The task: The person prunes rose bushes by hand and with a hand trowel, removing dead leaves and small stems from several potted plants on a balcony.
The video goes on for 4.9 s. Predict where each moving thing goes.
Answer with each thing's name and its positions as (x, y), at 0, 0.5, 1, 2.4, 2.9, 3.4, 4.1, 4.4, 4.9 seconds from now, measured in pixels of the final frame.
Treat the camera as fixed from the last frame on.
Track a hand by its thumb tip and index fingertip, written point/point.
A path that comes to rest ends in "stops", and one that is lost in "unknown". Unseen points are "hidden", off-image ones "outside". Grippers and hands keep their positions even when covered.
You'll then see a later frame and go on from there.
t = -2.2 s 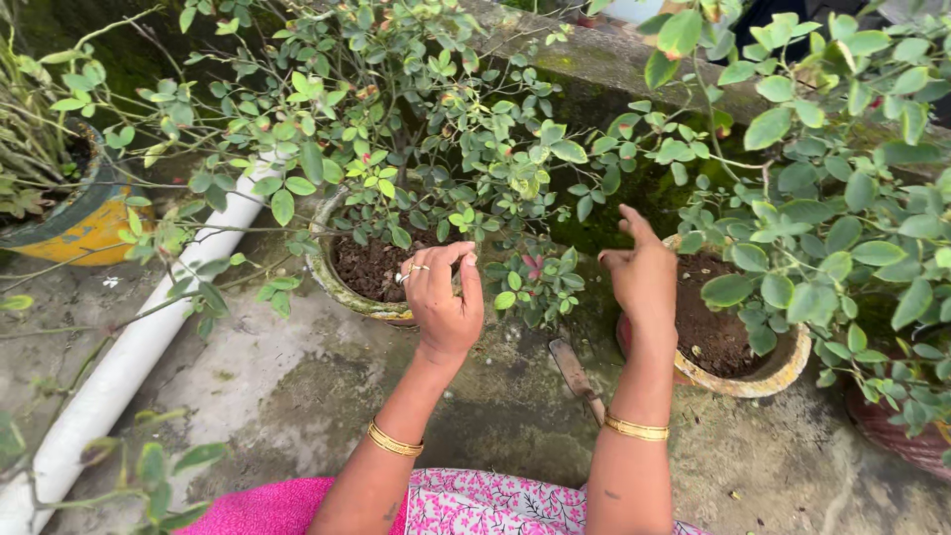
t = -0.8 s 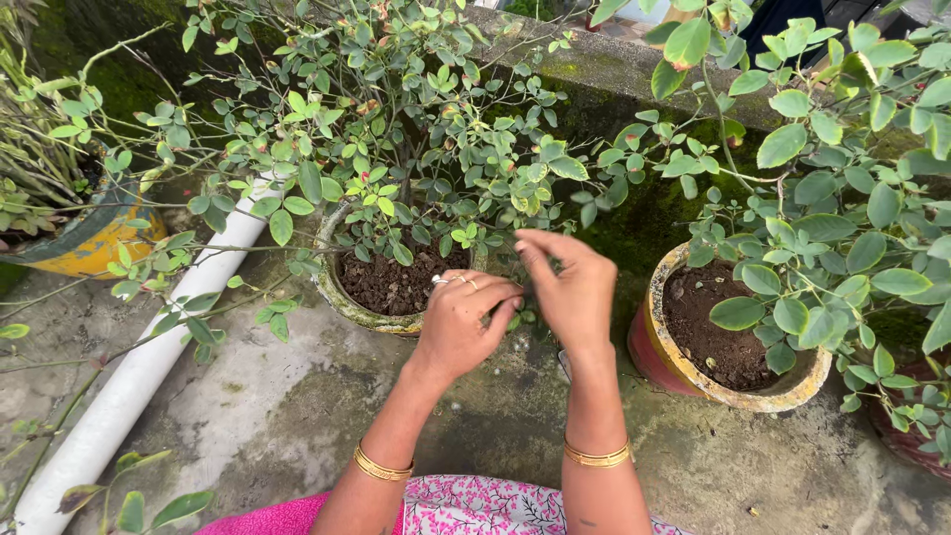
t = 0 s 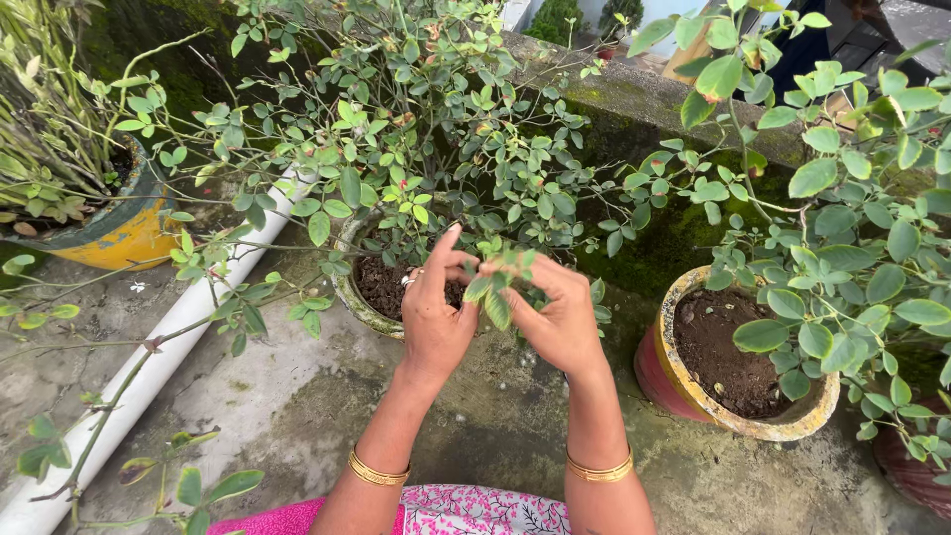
left hand: (482, 284)/(462, 233) (498, 282)/(494, 269) (495, 285)/(494, 271) (447, 273)/(449, 258) (430, 279)/(412, 238) (432, 246)/(350, 195) (421, 272)/(358, 232) (401, 275)/(373, 225) (416, 278)/(388, 233)
right hand: (505, 290)/(492, 269) (642, 234)/(658, 208) (613, 234)/(630, 202) (465, 46)/(465, 43) (469, 10)/(482, 16) (404, 125)/(388, 119) (389, 222)/(372, 213) (411, 265)/(390, 255) (346, 107)/(320, 84)

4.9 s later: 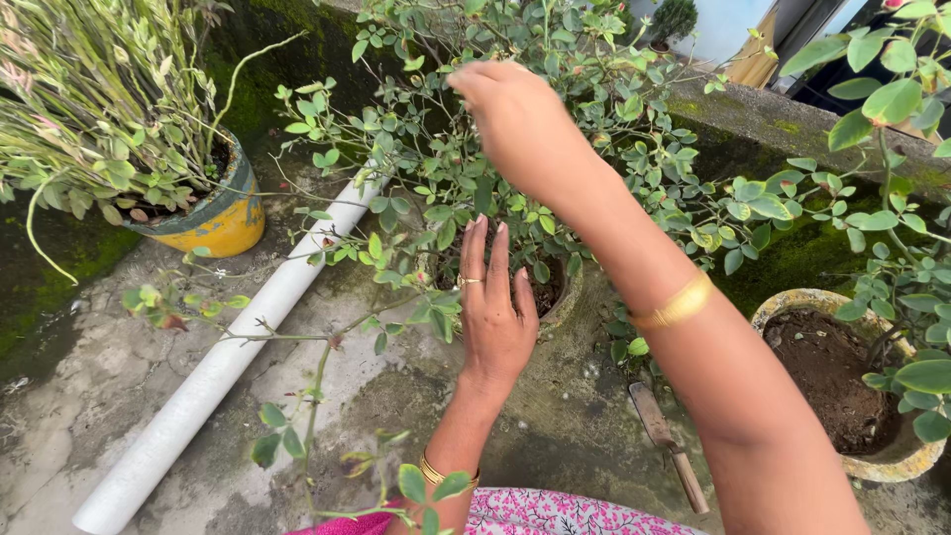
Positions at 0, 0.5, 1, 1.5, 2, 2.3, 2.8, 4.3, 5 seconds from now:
left hand: (519, 272)/(502, 225) (526, 276)/(517, 236) (530, 275)/(525, 241) (529, 275)/(525, 242) (532, 276)/(529, 246) stops
right hand: (476, 101)/(457, 78) (462, 74)/(449, 39) (429, 115)/(436, 90) (503, 116)/(504, 119) (474, 111)/(473, 119) (460, 123)/(455, 99) (494, 105)/(489, 107) (506, 153)/(501, 163) (524, 171)/(497, 163)

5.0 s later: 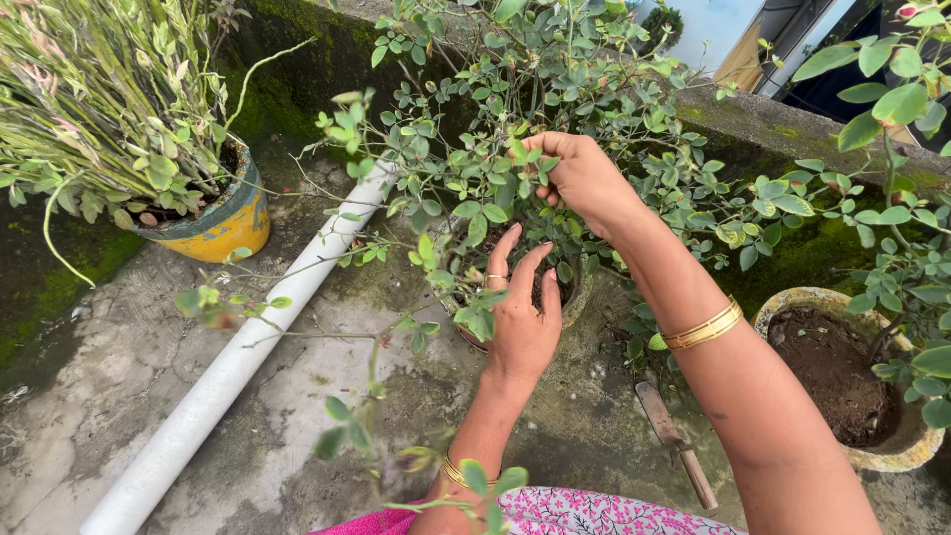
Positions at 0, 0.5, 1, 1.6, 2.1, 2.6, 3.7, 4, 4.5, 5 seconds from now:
left hand: (550, 275)/(547, 249) (548, 276)/(546, 250) (550, 275)/(539, 241) (515, 278)/(529, 262) (526, 281)/(531, 269) (533, 283)/(538, 272) (501, 277)/(526, 258) (507, 278)/(530, 262) stops
right hand: (539, 172)/(514, 164) (527, 156)/(509, 153) (555, 136)/(558, 111) (519, 186)/(519, 182) (445, 91)/(444, 90) (527, 114)/(535, 120) (512, 215)/(514, 207) (427, 111)/(407, 82) (524, 164)/(510, 145) (534, 204)/(522, 185)

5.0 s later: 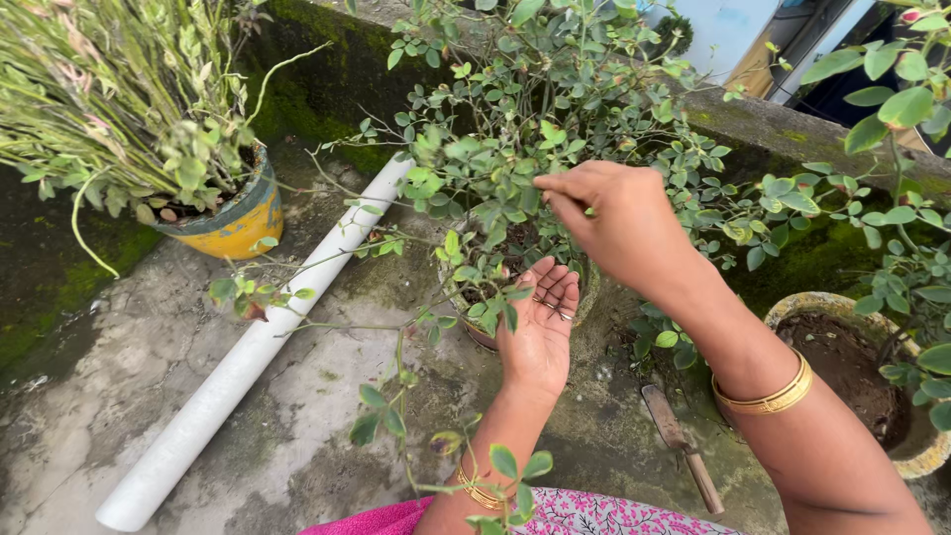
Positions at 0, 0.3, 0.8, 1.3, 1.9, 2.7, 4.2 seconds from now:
right hand: (552, 198)/(541, 180) (551, 190)/(542, 186) (562, 206)/(557, 191) (570, 223)/(569, 215) (571, 214)/(559, 212) (558, 280)/(554, 271) (546, 266)/(537, 261)

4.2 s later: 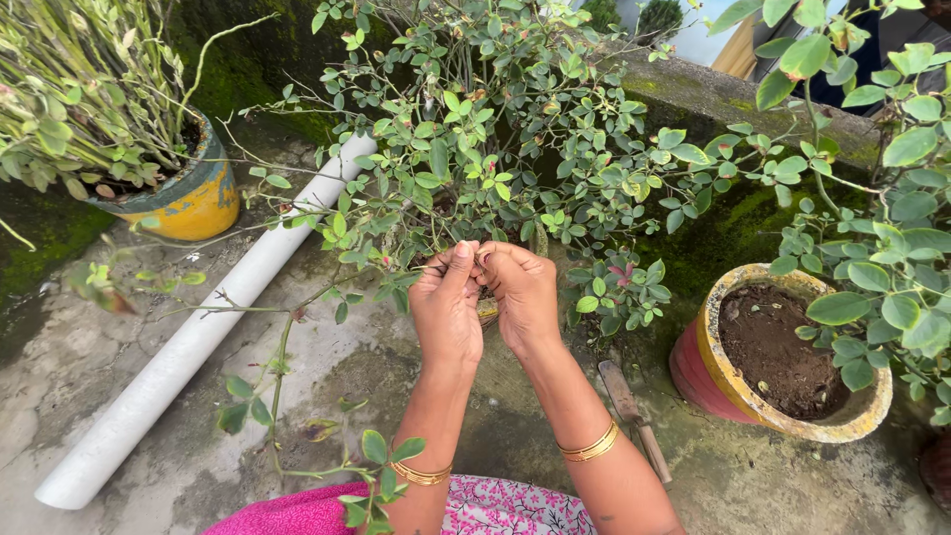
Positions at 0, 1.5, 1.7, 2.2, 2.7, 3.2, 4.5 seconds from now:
left hand: (460, 249)/(469, 249) (458, 248)/(464, 247) (460, 249)/(466, 248) (446, 246)/(457, 253) (430, 245)/(443, 248) (430, 246)/(445, 249) (477, 268)/(484, 265)
right hand: (486, 255)/(477, 250) (484, 263)/(469, 261) (481, 264)/(469, 263) (482, 283)/(473, 283) (686, 178)/(678, 156) (665, 161)/(665, 155) (714, 261)/(699, 265)

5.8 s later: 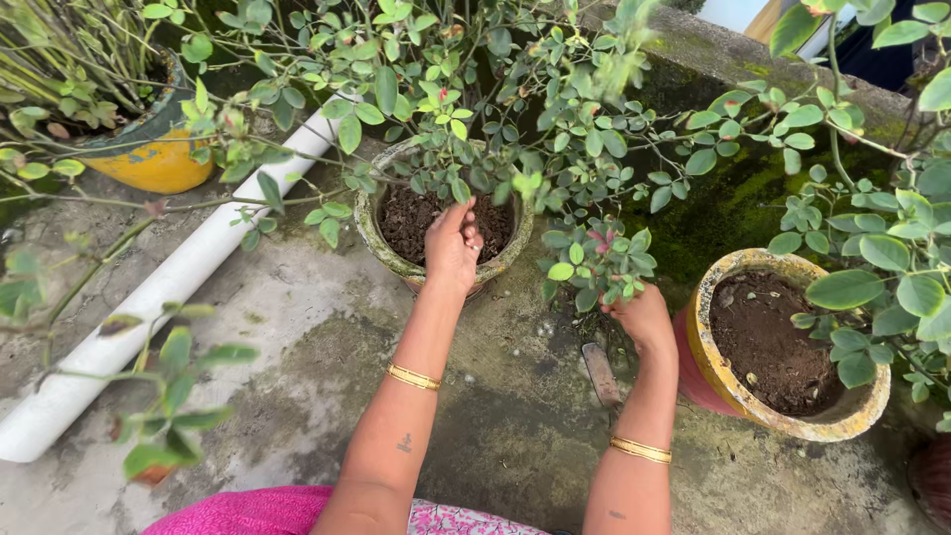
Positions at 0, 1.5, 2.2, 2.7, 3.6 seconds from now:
left hand: (463, 202)/(469, 204) (464, 230)/(481, 231) (495, 237)/(495, 222) (459, 227)/(456, 215) (387, 232)/(384, 225)
right hand: (612, 294)/(603, 284) (582, 309)/(580, 307) (530, 324)/(526, 320) (598, 372)/(610, 365) (595, 384)/(604, 392)

